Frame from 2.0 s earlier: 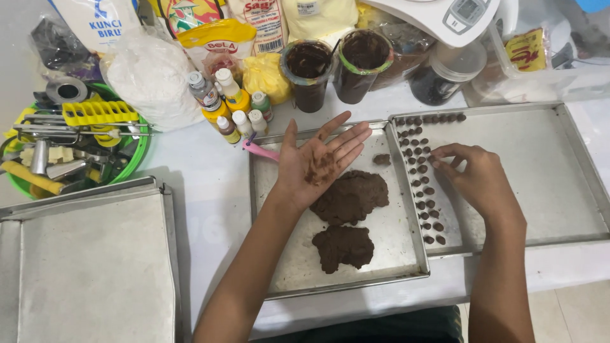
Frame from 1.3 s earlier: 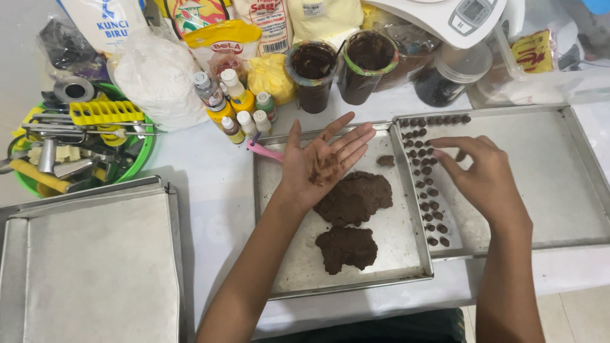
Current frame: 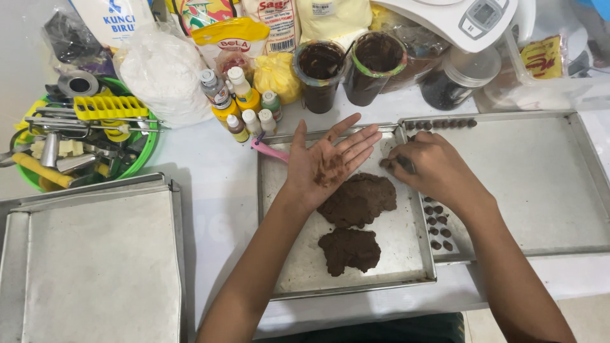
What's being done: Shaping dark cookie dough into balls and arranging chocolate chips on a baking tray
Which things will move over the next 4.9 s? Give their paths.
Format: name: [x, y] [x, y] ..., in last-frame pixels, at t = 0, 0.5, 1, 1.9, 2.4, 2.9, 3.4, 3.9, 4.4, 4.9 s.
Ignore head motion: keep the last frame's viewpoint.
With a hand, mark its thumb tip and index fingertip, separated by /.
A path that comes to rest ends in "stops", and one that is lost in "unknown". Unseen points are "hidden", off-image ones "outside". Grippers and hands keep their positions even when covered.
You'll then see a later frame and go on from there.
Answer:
small dark dough ball: hidden [385, 157] [329, 170] hidden hidden hidden hidden hidden hidden hidden
left hand: [302, 120]/[359, 116] [302, 120]/[360, 115] [302, 121]/[357, 118] [299, 120]/[357, 114] [306, 125]/[357, 131] [301, 116]/[366, 118] [308, 117]/[369, 126] [301, 117]/[368, 121] [303, 131]/[356, 136] [305, 117]/[370, 122]
right hand: [389, 166]/[391, 160] [387, 160]/[385, 152] [342, 183]/[328, 159] [346, 204]/[337, 180] [332, 194]/[328, 153] [348, 212]/[333, 178] [335, 195]/[328, 153] [353, 215]/[332, 185] [344, 210]/[328, 164] [339, 203]/[328, 157]

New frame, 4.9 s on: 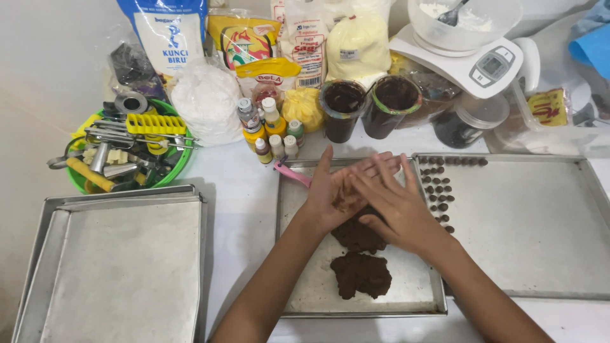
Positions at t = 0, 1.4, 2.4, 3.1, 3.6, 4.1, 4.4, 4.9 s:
right hand: [354, 220]/[347, 178] [356, 205]/[353, 192] [464, 210]/[457, 206] [460, 212]/[454, 208] [449, 198]/[446, 186] [405, 199]/[405, 190] [401, 199]/[403, 189] [406, 197]/[399, 190]

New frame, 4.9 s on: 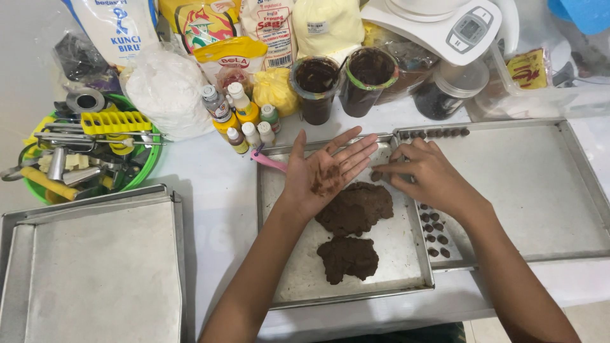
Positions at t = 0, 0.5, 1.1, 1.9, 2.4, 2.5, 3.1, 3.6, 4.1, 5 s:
small dark dough ball: hidden [359, 159] [330, 178] hidden hidden hidden hidden hidden hidden [334, 186]
left hand: [304, 128]/[360, 127] [304, 128]/[359, 129] [303, 131]/[363, 131] [303, 134]/[361, 141] [300, 126]/[367, 134] [305, 127]/[366, 135] [298, 127]/[360, 132] [308, 128]/[366, 135] [304, 130]/[362, 132] [308, 137]/[363, 144]
right hand: [388, 178]/[381, 172] [371, 176]/[361, 155] [336, 192]/[330, 179] [327, 206]/[323, 166] [343, 214]/[331, 183] [337, 191]/[329, 159] [353, 202]/[340, 174] [324, 217]/[315, 183] [350, 207]/[333, 177] [335, 192]/[336, 180]

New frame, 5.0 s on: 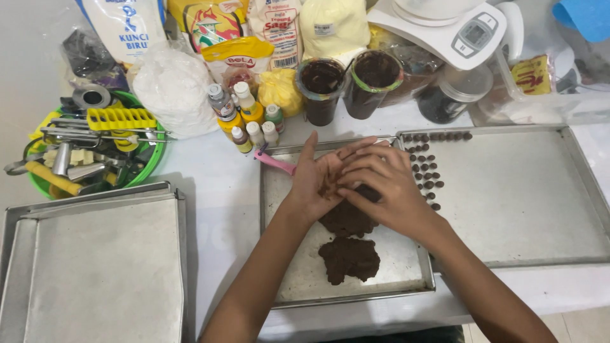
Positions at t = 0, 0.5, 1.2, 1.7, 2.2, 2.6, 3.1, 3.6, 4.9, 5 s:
small dark dough ball: [337, 188] [452, 190] [440, 194] hidden hidden hidden hidden hidden [435, 192] [435, 192]
small dark dough ball: hidden hidden hidden hidden hidden hidden hidden [382, 168] [325, 170] [327, 172]
left hand: [312, 139]/[367, 147] [313, 130]/[371, 138] [311, 130]/[370, 138] [310, 130]/[368, 136] [308, 129]/[365, 132] [306, 130]/[365, 132] [305, 130]/[362, 132] stops
right hand: [338, 193]/[340, 182] [455, 198]/[450, 186] [450, 203]/[446, 193] [412, 187]/[404, 165] [376, 182]/[381, 179] [380, 183]/[380, 179] [384, 175]/[379, 169] [385, 175]/[379, 164] [341, 180]/[327, 175] [345, 181]/[337, 178]

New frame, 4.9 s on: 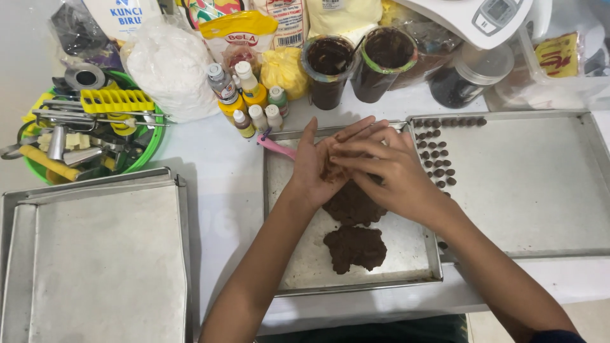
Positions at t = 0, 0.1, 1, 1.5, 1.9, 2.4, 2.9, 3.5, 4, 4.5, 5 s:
left hand: [314, 116]/[371, 118] [314, 117]/[367, 116] [304, 116]/[354, 110] [307, 115]/[357, 111] [320, 117]/[375, 121] [312, 117]/[372, 120] [310, 112]/[376, 117] [319, 122]/[368, 138] [309, 114]/[374, 125] [313, 129]/[360, 140] [309, 111]/[377, 122]
right hand: [350, 166]/[335, 161] [354, 168]/[345, 164] [359, 219]/[356, 213] [358, 215]/[349, 205] [343, 169]/[338, 164] [339, 183]/[336, 157] [332, 214]/[328, 177] [338, 209]/[331, 158] [366, 223]/[341, 167] [340, 231]/[324, 167] [385, 221]/[351, 159]

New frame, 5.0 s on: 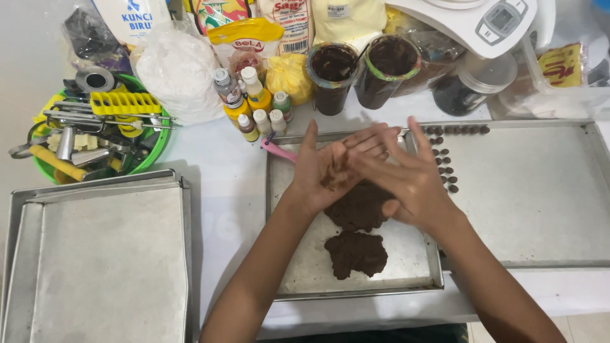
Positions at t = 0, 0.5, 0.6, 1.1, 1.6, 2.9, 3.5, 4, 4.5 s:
small dark dough ball: hidden [360, 167] [352, 170] [348, 174] [347, 174] hidden hidden hidden hidden
right hand: [385, 227]/[353, 165] [361, 179]/[354, 157] [356, 174]/[345, 156] [352, 178]/[349, 168] [351, 178]/[347, 168] [346, 195]/[340, 176] [353, 222]/[345, 188] [337, 212]/[332, 163] [339, 194]/[338, 159]

